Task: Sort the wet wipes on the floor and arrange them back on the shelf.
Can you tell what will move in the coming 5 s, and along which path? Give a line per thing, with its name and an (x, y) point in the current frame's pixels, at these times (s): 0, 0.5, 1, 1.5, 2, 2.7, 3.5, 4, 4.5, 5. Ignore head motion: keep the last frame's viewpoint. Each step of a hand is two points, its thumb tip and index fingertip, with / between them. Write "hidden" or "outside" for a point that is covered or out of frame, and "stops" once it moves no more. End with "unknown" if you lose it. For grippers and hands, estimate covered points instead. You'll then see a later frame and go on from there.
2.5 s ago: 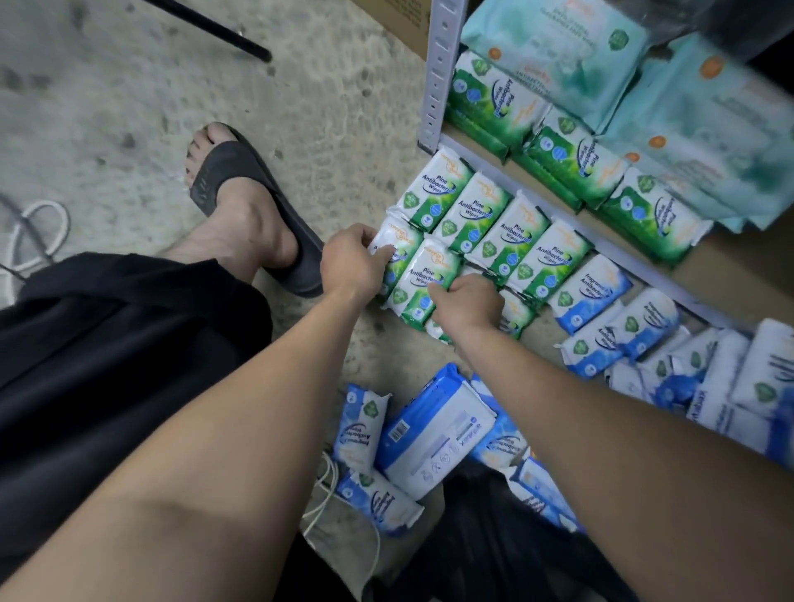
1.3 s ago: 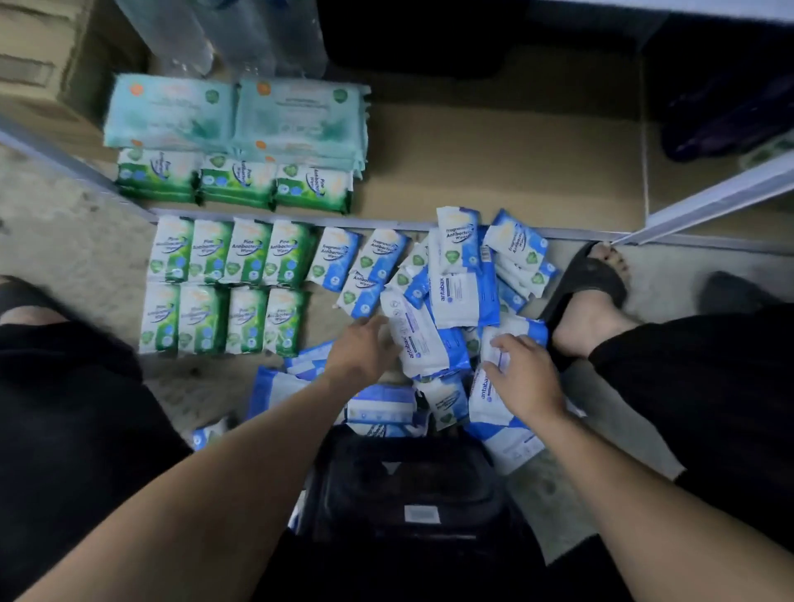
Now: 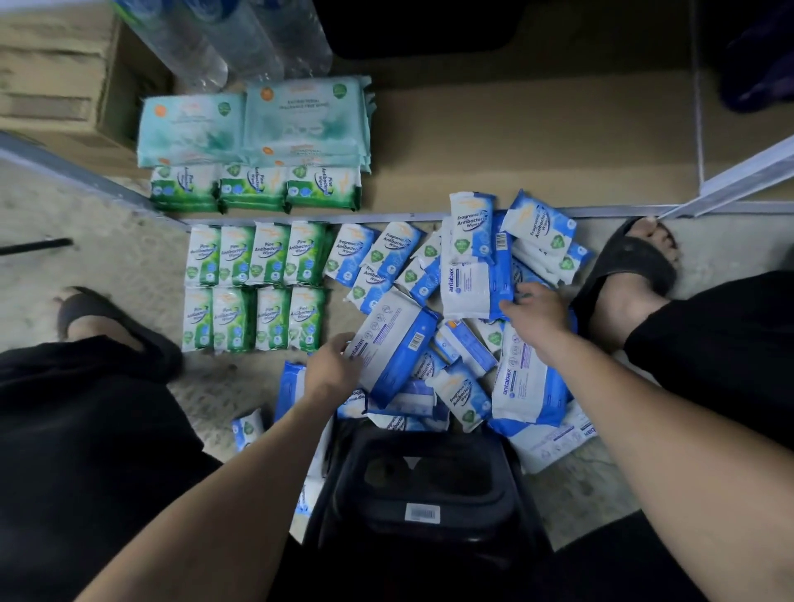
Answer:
large blue Antabax wipes pack: (478, 283) (519, 315) (551, 327) (552, 317) (571, 317) (575, 321) (542, 302) stops
small green wipes pack: hidden (479, 288) (479, 288) (493, 281) (428, 282) (395, 321) (359, 310) (212, 335) (226, 393) (264, 372)
small green wipes pack: hidden hidden (524, 270) (524, 270) (524, 270) (467, 284) (420, 351) (245, 408) (248, 421) (280, 399)
left hand: (355, 355)/(353, 334) (383, 339)/(372, 315) (457, 338)/(445, 316) (501, 294)/(474, 303) (423, 301)/(414, 301) (389, 345)/(383, 338) (370, 322)/(352, 322) (205, 334)/(201, 314) (232, 388)/(212, 370) (254, 370)/(248, 351)
right hand: (503, 303)/(512, 290) (556, 358)/(552, 334) (580, 367)/(578, 351) (538, 322)/(547, 300) (496, 310)/(509, 283) (485, 315)/(510, 290) (461, 296)/(471, 297) (342, 282)/(363, 270) (311, 353)/(333, 324) (324, 373)/(335, 371)

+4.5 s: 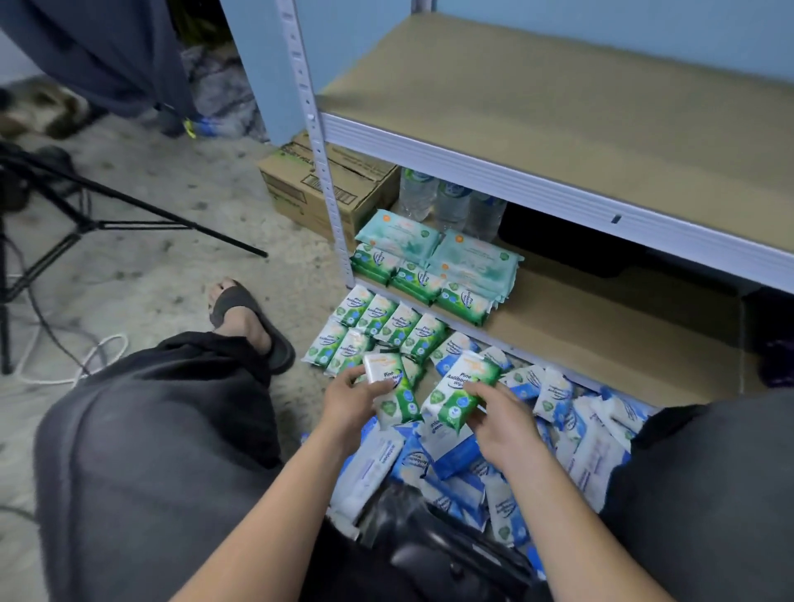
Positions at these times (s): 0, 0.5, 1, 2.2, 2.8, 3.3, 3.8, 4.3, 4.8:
large blue Antabax wipes pack: (452, 449) (452, 449) (452, 449) (452, 449) (452, 449) (452, 449) (453, 427) (455, 427) (480, 423)
large blue Antabax wipes pack: (368, 468) (368, 468) (368, 468) (368, 468) (368, 468) (368, 468) (367, 461) (373, 469) (385, 462)
small green wipes pack: (391, 387) (381, 398) (383, 358) (377, 364) stops
small green wipes pack: (460, 391) (425, 408) (402, 366) (398, 371) (398, 372) stops
left hand: (394, 387)/(375, 372) (374, 393)/(370, 379) (376, 357)/(374, 344) (364, 362)/(365, 360) (368, 397)/(366, 372) (369, 380)/(374, 367) (369, 420)/(356, 405) (377, 442)/(364, 429) (389, 441)/(379, 430)
right hand: (459, 388)/(469, 382) (426, 419)/(432, 423) (406, 383)/(414, 378) (405, 387)/(414, 378) (396, 400)/(397, 378) (410, 394)/(406, 372) (452, 422)/(474, 409) (429, 415)/(474, 401) (451, 424)/(479, 407)

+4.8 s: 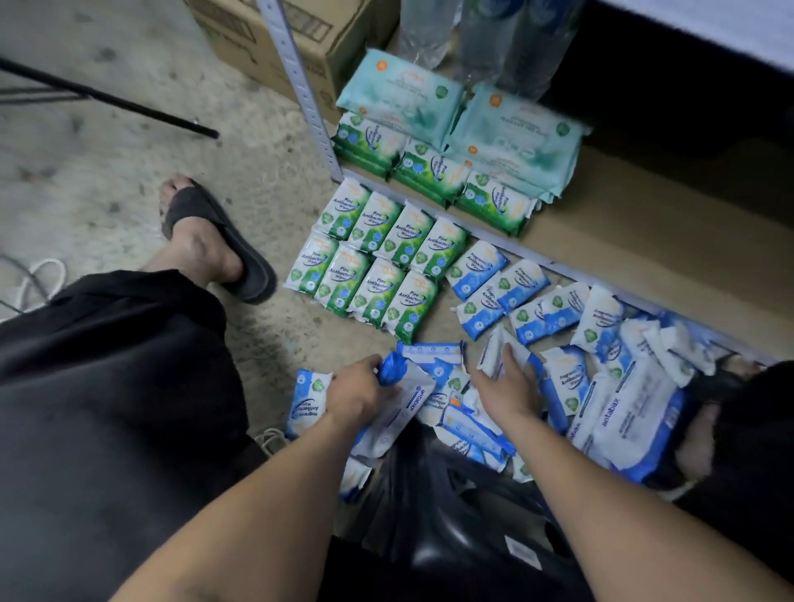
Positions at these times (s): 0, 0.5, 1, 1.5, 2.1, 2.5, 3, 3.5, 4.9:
large blue Antabax wipes pack: (511, 366) (606, 389) (780, 385) (772, 324) (743, 308) (777, 296) outside (771, 315) (783, 296)
large blue Antabax wipes pack: (395, 403) (482, 356) (664, 284) (656, 247) (633, 260) (633, 252) (640, 252) (634, 251) (673, 241)
left hand: (398, 388)/(386, 372) (505, 342)/(487, 305) (656, 272)/(671, 252) (659, 260)/(686, 251) (642, 294)/(637, 246) (631, 271)/(647, 230) (646, 264)/(655, 229) (638, 264)/(647, 230) (668, 257)/(671, 224)
right hand: (474, 365)/(508, 340) (578, 396)/(612, 354) (737, 371)/(770, 349) (725, 339)/(753, 311) (699, 331)/(747, 302) (761, 307)/(774, 282) (787, 337)/outside (739, 330)/outside (772, 331)/(791, 274)

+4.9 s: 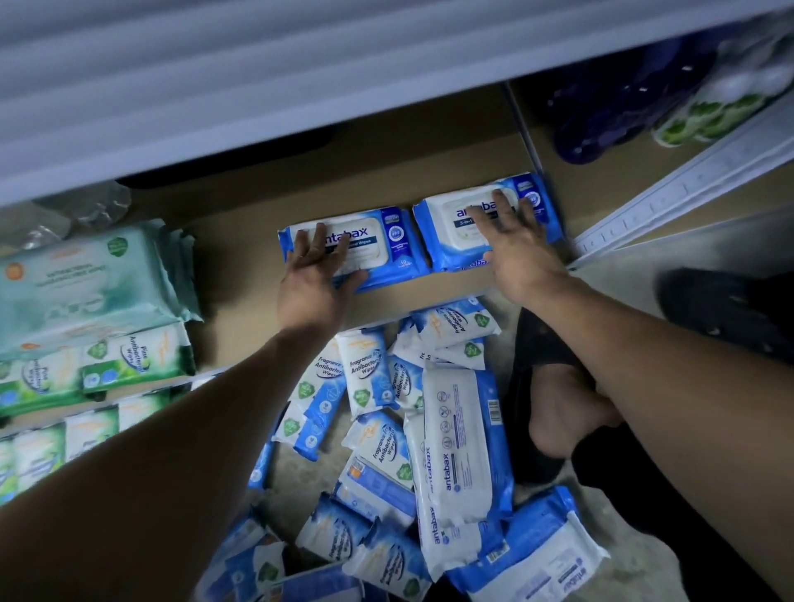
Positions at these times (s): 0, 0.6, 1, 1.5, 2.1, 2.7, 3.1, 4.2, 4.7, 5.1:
large blue Antabax wipes pack: (466, 443) (466, 443) (466, 443) (466, 443) (462, 420) (470, 460) (400, 508) (372, 494) (409, 489) (400, 492)
large blue Antabax wipes pack: (453, 536) (453, 536) (453, 536) (453, 536) (444, 508) (404, 512) (289, 523) (304, 566) (301, 586) (263, 559)
left hand: (360, 271)/(341, 235) (338, 351)/(318, 295) (300, 535)/(272, 462) (417, 562)/(385, 501) (426, 503)/(409, 470) (400, 512)/(376, 529) (283, 577)/(256, 545) (311, 591)/(271, 538) (298, 574)/(269, 549) (253, 547)/(244, 551)
right hand: (508, 257)/(477, 198) (477, 328)/(458, 258) (422, 471)/(417, 390) (473, 511)/(482, 442) (428, 460)/(487, 397) (445, 494)/(492, 417) (391, 546)/(418, 452) (363, 554)/(395, 513) (417, 509)/(428, 492) (406, 474)/(414, 465)

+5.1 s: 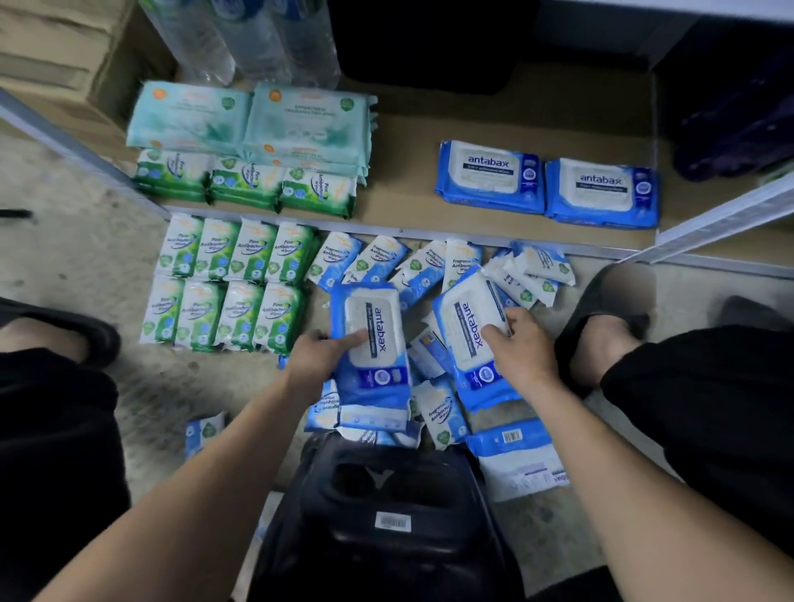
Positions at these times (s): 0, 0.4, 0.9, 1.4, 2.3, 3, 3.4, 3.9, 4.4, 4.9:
large blue Antabax wipes pack: (479, 340) (485, 335) (483, 327) (482, 325) (558, 266) (602, 189) (618, 189) stops
large blue Antabax wipes pack: (371, 345) (375, 338) (382, 340) (382, 340) (426, 260) (495, 173) stops
left hand: (366, 335)/(351, 342) (374, 370)/(364, 363) (376, 368)/(384, 308) (380, 363)/(390, 306) (429, 290)/(432, 225) (501, 199)/(506, 135) (510, 193)/(507, 132) (497, 259)/(487, 212) (452, 363)/(437, 317) (468, 390)/(455, 337)
right hand: (488, 329)/(495, 327) (486, 354)/(510, 314) (465, 359)/(506, 309) (466, 355)/(508, 301) (544, 300)/(584, 219) (617, 208)/(609, 149) (623, 226)/(616, 170) (552, 305)/(552, 255) (512, 410)/(535, 367) (519, 429)/(582, 439)

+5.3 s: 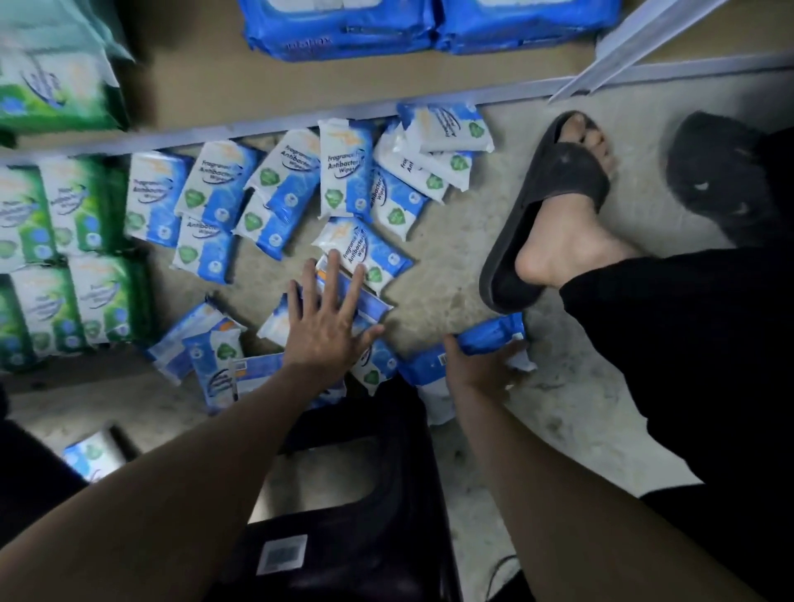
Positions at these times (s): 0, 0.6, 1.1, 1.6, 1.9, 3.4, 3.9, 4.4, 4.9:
large blue Antabax wipes pack: (462, 362) (450, 331) (376, 242) (319, 167) (303, 27) outside outside outside outside
left hand: (382, 323)/(356, 266) (373, 307)/(343, 255) (379, 235)/(405, 239) (344, 174)/(303, 89) (302, 104)/outside (354, 14)/outside outside (267, 164)/(233, 76) (102, 390)/(63, 365)
right hand: (453, 331)/(527, 343) (438, 318)/(513, 303) (376, 230)/(390, 164) (361, 179)/(351, 161) (429, 174)/(433, 154) (419, 188)/(434, 113) (423, 193)/(431, 116) (378, 235)/(383, 174) (244, 380)/(246, 328)

